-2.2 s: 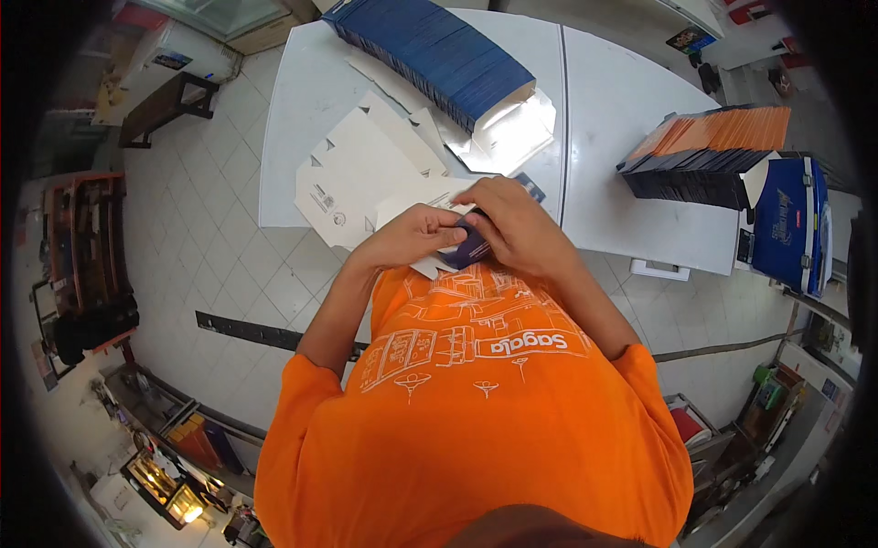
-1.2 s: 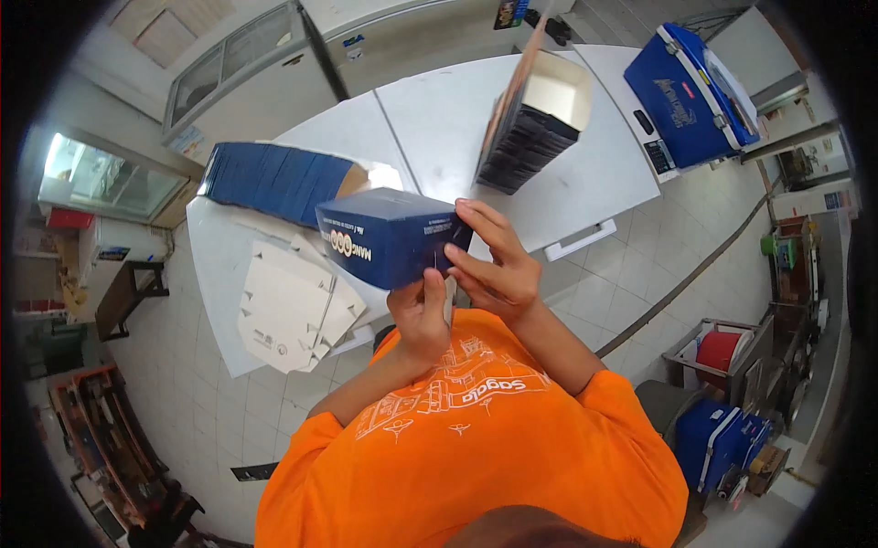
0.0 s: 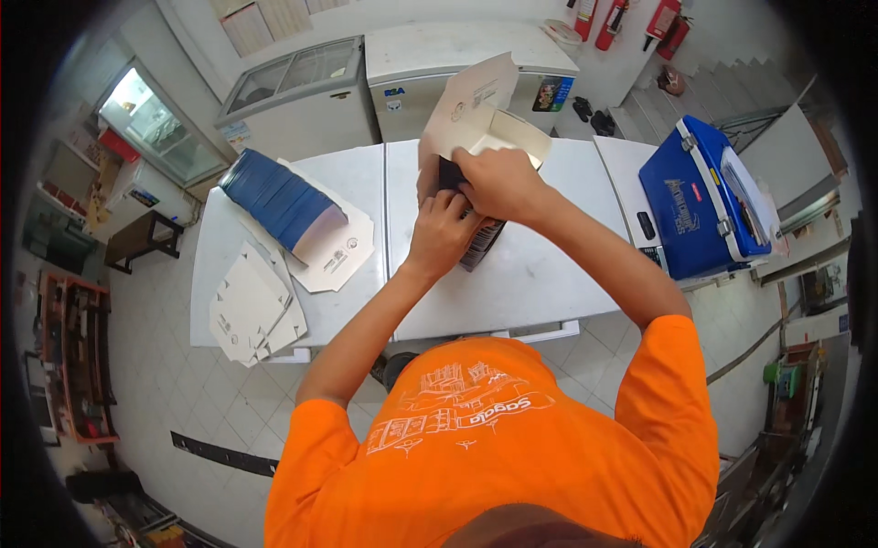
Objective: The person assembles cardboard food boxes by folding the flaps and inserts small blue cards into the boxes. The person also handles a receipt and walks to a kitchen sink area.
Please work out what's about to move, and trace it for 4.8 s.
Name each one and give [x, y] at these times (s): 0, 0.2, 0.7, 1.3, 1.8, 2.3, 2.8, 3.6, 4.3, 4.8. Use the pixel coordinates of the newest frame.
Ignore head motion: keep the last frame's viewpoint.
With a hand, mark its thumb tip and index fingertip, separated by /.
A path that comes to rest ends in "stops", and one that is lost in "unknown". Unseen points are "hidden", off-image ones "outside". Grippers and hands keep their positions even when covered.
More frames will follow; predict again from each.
blue and orange cardboard food box: [487, 137] [480, 137] [488, 157] stops
blue and orange cardboard food box: [247, 301] [247, 301] [247, 301] [248, 305] [225, 300] [231, 299] [260, 250] [307, 248] [310, 326] [306, 328]
left hand: [486, 219]/[483, 207] [478, 213]/[475, 199] [493, 247]/[490, 213] [296, 278]/[277, 292] [232, 306]/[233, 306] [239, 322]/[271, 302] [291, 259]/[312, 252] [304, 279]/[312, 270] [305, 343]/[325, 331] [306, 352]/[324, 334]
right hand: [466, 181]/[474, 166] [462, 171]/[460, 160] [445, 194]/[457, 182] [434, 268]/[435, 250] [343, 318]/[345, 310] [273, 326]/[259, 295] [311, 307]/[308, 271] [318, 298]/[324, 282] [308, 334]/[306, 326] [307, 330]/[312, 328]

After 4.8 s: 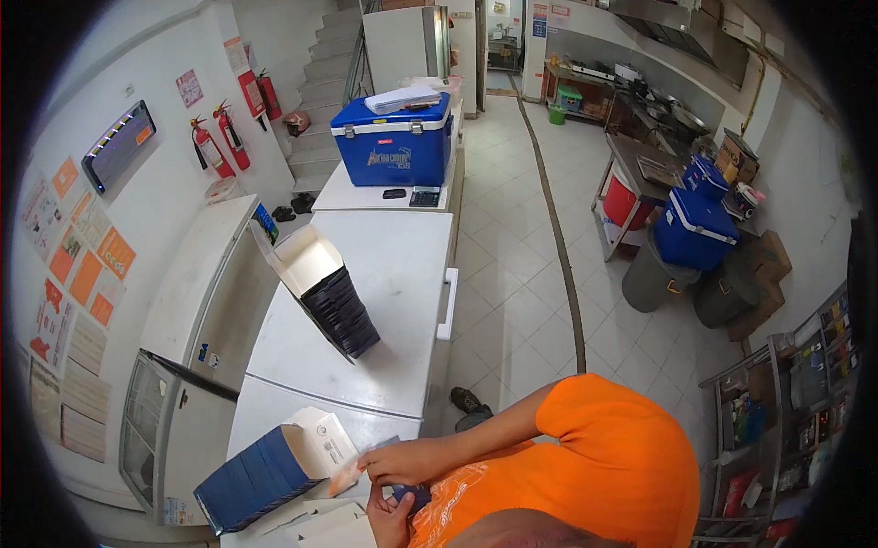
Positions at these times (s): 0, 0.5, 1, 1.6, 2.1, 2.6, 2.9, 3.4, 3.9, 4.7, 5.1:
blue and orange cardboard food box: [384, 477] [411, 493] [383, 489] [344, 462] [372, 482] [381, 505] [374, 499] [309, 478] [316, 477] [332, 187] [294, 254]
left hand: [410, 495]/[398, 477] [423, 500]/[410, 484] [412, 468]/[368, 456] [375, 491]/[345, 477] [409, 490]/[406, 483] [425, 488]/[439, 485] [415, 490]/[428, 487] [323, 476]/[325, 460] [316, 469]/[330, 454] [379, 250]/[376, 239] [337, 308]/[326, 301]
right hand: [388, 485]/[388, 482] [406, 496]/[398, 494] [426, 487]/[392, 472] [432, 356]/[408, 365] [428, 445]/[419, 442] [423, 477]/[410, 473] [409, 475]/[403, 477] [377, 483]/[338, 462] [368, 458]/[333, 448] [375, 220]/[363, 217] [323, 287]/[312, 280]

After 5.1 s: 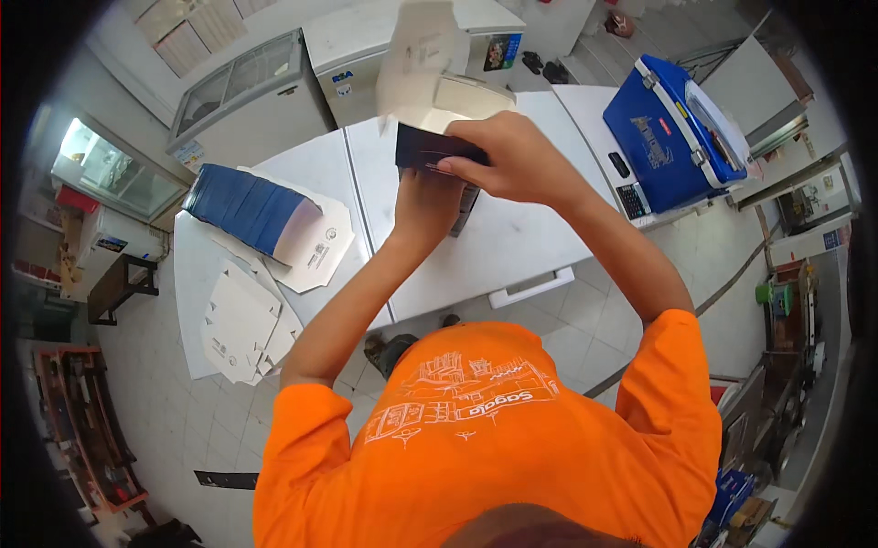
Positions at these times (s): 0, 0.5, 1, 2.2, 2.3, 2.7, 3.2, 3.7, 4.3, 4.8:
blue and orange cardboard food box: [446, 110] [456, 99] [462, 109] [500, 119] stops
blue and orange cardboard food box: [241, 318] [241, 318] [241, 318] [222, 324] [190, 330] [219, 295] [201, 285] [214, 283] [264, 323] [259, 338]
left hand: [456, 181]/[456, 164] [452, 178]/[451, 165] [481, 195]/[485, 172] [218, 318]/[220, 319] [195, 330]/[193, 329] [228, 325]/[233, 300] [212, 286]/[217, 275] [223, 289]/[231, 275] [271, 353]/[284, 337] [269, 357]/[274, 328]
right hand: [454, 161]/[455, 142] [450, 144]/[448, 136] [436, 154]/[449, 149] [315, 298]/[308, 293] [297, 302]/[289, 291] [252, 293]/[236, 274] [258, 302]/[230, 286] [250, 304]/[232, 291] [266, 334]/[252, 319] [263, 352]/[260, 342]

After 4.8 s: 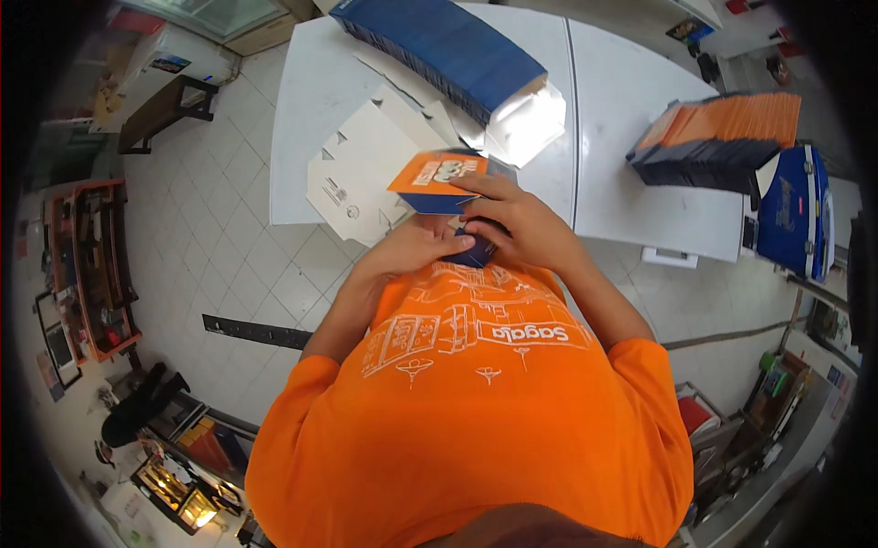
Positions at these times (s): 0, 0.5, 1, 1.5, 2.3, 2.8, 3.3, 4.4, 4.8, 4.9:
blue and orange cardboard food box: [453, 205] [540, 195] [614, 226] [628, 296] [700, 306] [708, 268] [712, 267] [815, 285] [845, 270] [837, 259]
left hand: [473, 237]/[480, 201] [481, 198]/[477, 153] [512, 237]/[522, 205] [567, 287]/[564, 289] [655, 270]/[648, 273] [652, 223]/[655, 224] [660, 226]/[665, 228] [747, 265]/[748, 262] [762, 222]/[768, 213] [735, 175]/[738, 156]
right hand: [472, 229]/[468, 215] [520, 240]/[535, 201] [650, 269]/[631, 239] [625, 295]/[625, 291] [675, 260]/[680, 248] [661, 272]/[691, 231] [663, 279]/[686, 235] [756, 290]/[779, 297] [792, 210]/[800, 207] [777, 210]/[783, 199]

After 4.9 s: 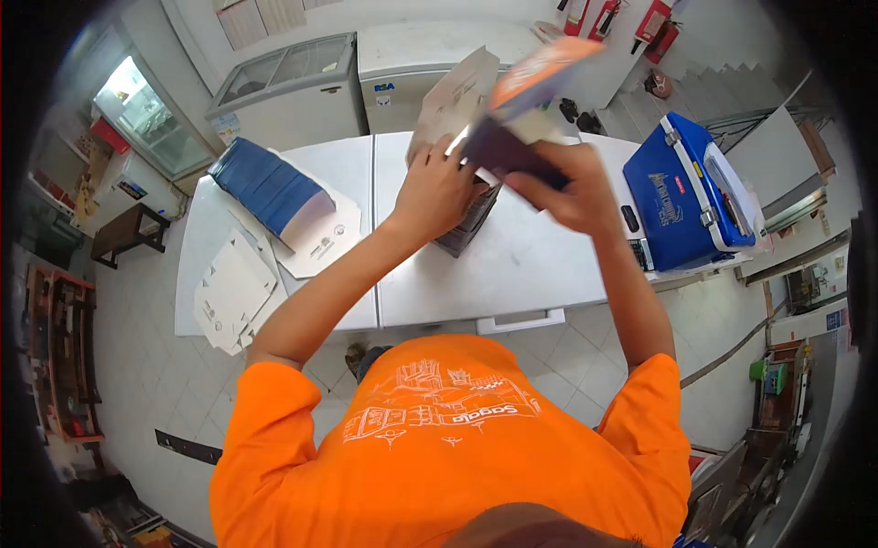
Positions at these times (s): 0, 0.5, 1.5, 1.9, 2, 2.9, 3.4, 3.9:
blue and orange cardboard food box: [528, 116] [479, 106] [479, 139] [479, 127] stops
blue and orange cardboard food box: [233, 290] [233, 290] [233, 290] [233, 290] [233, 290] [212, 292] [219, 270] [260, 271]
left hand: [487, 185]/[483, 164] [464, 189]/[463, 181] [510, 204]/[493, 199] [482, 269]/[489, 256] [392, 275]/[390, 267] [205, 277]/[209, 285] [194, 266]/[211, 252] [229, 256]/[245, 251]
right hand: [512, 176]/[520, 158] [453, 151]/[458, 138] [486, 119]/[487, 115] [562, 110]/[565, 97] [598, 147]/[603, 138] [289, 274]/[281, 261] [233, 267]/[213, 237] [262, 291]/[233, 271]

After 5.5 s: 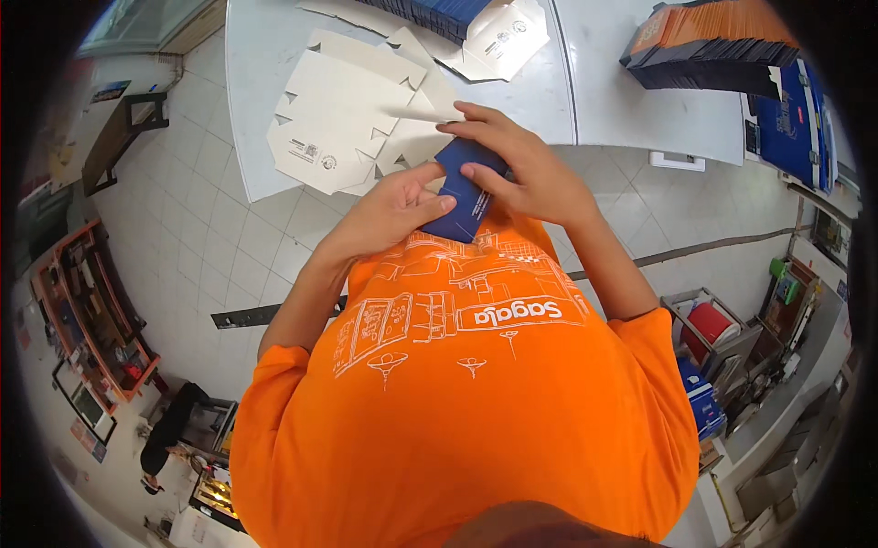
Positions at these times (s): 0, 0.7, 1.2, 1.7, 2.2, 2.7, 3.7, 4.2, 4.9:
blue and orange cardboard food box: [460, 178] [481, 79] [457, 72] [483, 126] [461, 165] [466, 157] [473, 89] [635, 22] [756, 35]
left hand: [456, 198]/[468, 175] [470, 129]/[447, 68] [418, 128]/[437, 101] [443, 164]/[450, 160] [471, 176]/[480, 179] [458, 130]/[469, 127] [468, 54]/[495, 70] [646, 111]/[665, 112] [728, 74]/[745, 63]
right hand: [472, 170]/[455, 154] [514, 139]/[528, 85] [551, 103]/[542, 80] [523, 167]/[527, 168] [510, 144]/[512, 121] [489, 118]/[481, 89] [499, 137]/[497, 82] [686, 151]/[726, 160] [773, 69]/[774, 54]

